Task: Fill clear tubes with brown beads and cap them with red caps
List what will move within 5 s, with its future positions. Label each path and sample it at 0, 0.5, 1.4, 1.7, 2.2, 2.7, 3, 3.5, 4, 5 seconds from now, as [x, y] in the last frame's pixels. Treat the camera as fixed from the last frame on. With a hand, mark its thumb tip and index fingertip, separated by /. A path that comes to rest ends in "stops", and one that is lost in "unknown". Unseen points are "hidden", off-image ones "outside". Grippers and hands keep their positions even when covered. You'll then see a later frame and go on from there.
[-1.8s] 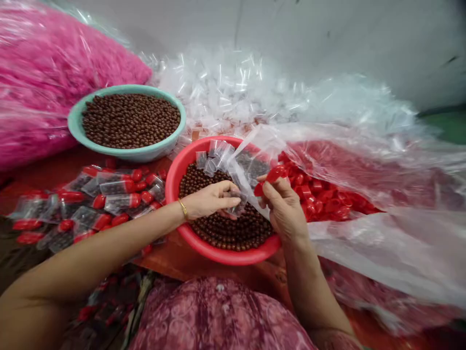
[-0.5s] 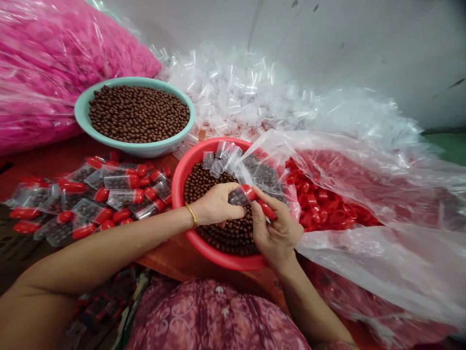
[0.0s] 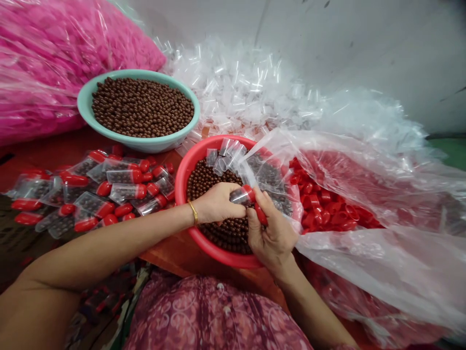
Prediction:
clear plastic tube: hidden hidden [219, 203] [219, 203] [219, 209] [241, 200] [248, 200] [254, 198] [257, 204] [248, 196]
red flip cap: hidden hidden hidden hidden hidden [360, 197] [373, 214] [297, 199] [261, 184] [270, 192]
right hand: [249, 211]/[259, 189] [253, 215]/[250, 200] [304, 189]/[295, 183] [305, 202]/[303, 195] [304, 203]/[302, 204] [349, 204]/[356, 201] [362, 216]/[364, 198] [291, 211]/[282, 205] [268, 196]/[258, 186] [271, 208]/[266, 195]

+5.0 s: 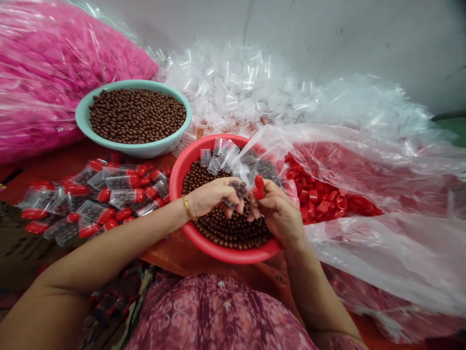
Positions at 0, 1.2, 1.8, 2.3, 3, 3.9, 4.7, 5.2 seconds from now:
clear plastic tube: [236, 193] [235, 197] [232, 187] [229, 183] [235, 192] [238, 200] [241, 205] hidden
red flip cap: [258, 188] [272, 178] [256, 208] [256, 213] [248, 183] [246, 197] [250, 204] hidden
left hand: [240, 203]/[245, 198] [242, 207]/[246, 201] [249, 203]/[249, 193] [248, 199]/[249, 190] [246, 204]/[243, 198] [239, 214]/[236, 210] [244, 216]/[239, 214] unknown
right hand: [260, 203]/[255, 191] [261, 183]/[251, 180] [245, 206]/[234, 182] [245, 209]/[239, 187] [253, 191]/[241, 177] [254, 197]/[236, 189] [271, 158]/[226, 151] [250, 210]/[249, 196]

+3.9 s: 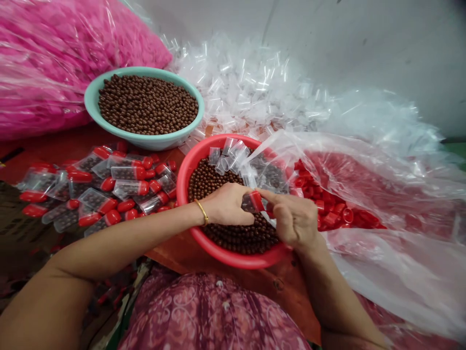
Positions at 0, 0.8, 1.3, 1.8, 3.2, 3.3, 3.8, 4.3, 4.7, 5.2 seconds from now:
clear plastic tube: hidden hidden hidden hidden [222, 185] [220, 187] [231, 202] [257, 204] [267, 190] [253, 192]
red flip cap: hidden hidden hidden hidden [275, 205] [269, 200] [299, 198] [300, 199] [304, 194] [291, 188]
right hand: [268, 203]/[248, 192] [291, 164]/[240, 152] [257, 214]/[257, 200] [319, 207]/[313, 202] [273, 200]/[270, 204] [266, 204]/[267, 205] [295, 202]/[286, 201] [294, 203]/[291, 196] [305, 199]/[293, 194] [274, 193]/[271, 183]

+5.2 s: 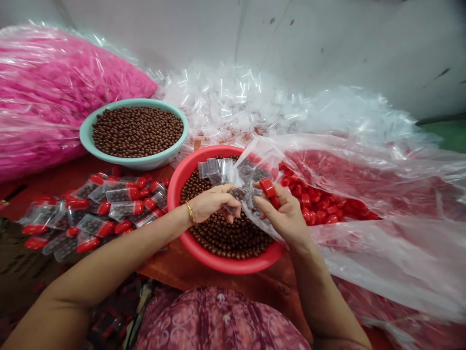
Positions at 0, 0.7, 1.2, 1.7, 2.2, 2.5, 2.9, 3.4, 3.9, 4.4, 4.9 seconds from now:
clear plastic tube: [235, 197] [231, 205] [233, 198] [233, 199] [240, 215] [240, 214] [236, 219] [237, 219] [238, 217] [234, 194] [217, 176]
red flip cap: [269, 190] [262, 199] [242, 190] [241, 194] [249, 215] [251, 211] [252, 213] [246, 218] [251, 217] [242, 189] [221, 162]
left hand: [241, 206]/[242, 202] [235, 211]/[241, 209] [242, 209]/[242, 201] [240, 210]/[238, 206] [240, 229]/[232, 223] [238, 229]/[236, 220] [250, 208]/[243, 226] [239, 231]/[239, 224] [248, 240]/[243, 225] [243, 209]/[241, 199] [226, 189]/[229, 173]
right hand: [253, 197]/[252, 188] [246, 211]/[252, 209] [245, 195]/[236, 184] [245, 199]/[235, 190] [254, 168]/[223, 174] [255, 165]/[225, 177] [259, 164]/[226, 185] [243, 174]/[216, 184] [252, 235]/[249, 212] [256, 205]/[260, 202] [235, 229]/[235, 235]

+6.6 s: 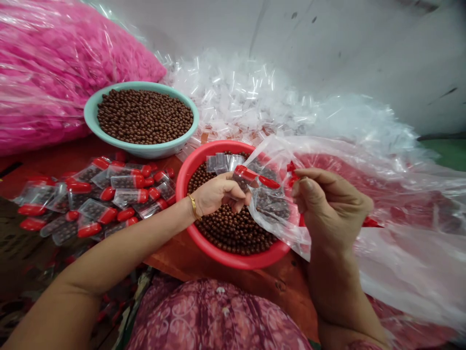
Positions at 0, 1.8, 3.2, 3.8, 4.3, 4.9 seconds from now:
clear plastic tube: hidden hidden [234, 187] [234, 189] [242, 194] [252, 201]
red flip cap: hidden [328, 206] [259, 222] [259, 221] [260, 220] [283, 202]
left hand: [243, 197]/[256, 190] [108, 206]/[105, 197] [230, 186]/[222, 179] [237, 194]/[231, 189] [219, 208]/[220, 214] [260, 218]/[260, 202]
right hand: [300, 182]/[295, 175] [321, 204]/[319, 195] [267, 224]/[261, 223] [266, 224]/[259, 222] [269, 223]/[260, 221] [293, 205]/[284, 203]

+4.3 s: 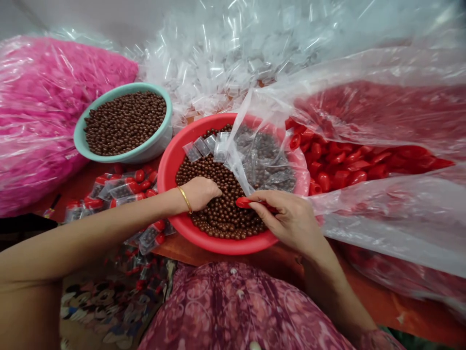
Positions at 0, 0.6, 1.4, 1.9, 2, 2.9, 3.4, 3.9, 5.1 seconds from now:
clear plastic tube: [223, 177] [227, 185] [223, 180] [203, 166] [203, 166] [217, 178] [214, 179] [216, 182] hidden
red flip cap: [243, 202] [260, 177] [231, 162] [231, 210] [231, 204] [221, 146] [221, 170] [223, 176] hidden
left hand: [209, 196]/[213, 201] [234, 202]/[239, 183] [228, 195]/[233, 177] [212, 181]/[214, 161] [211, 180]/[213, 161] [224, 192]/[232, 177] [225, 190]/[225, 182] [224, 196]/[219, 193] unknown
right hand: [253, 204]/[246, 203] [270, 178]/[263, 178] [235, 165]/[228, 161] [240, 209]/[244, 213] [240, 205]/[243, 210] [211, 160]/[213, 156] [226, 179]/[215, 167] [224, 184]/[222, 171] [313, 182]/[316, 178]

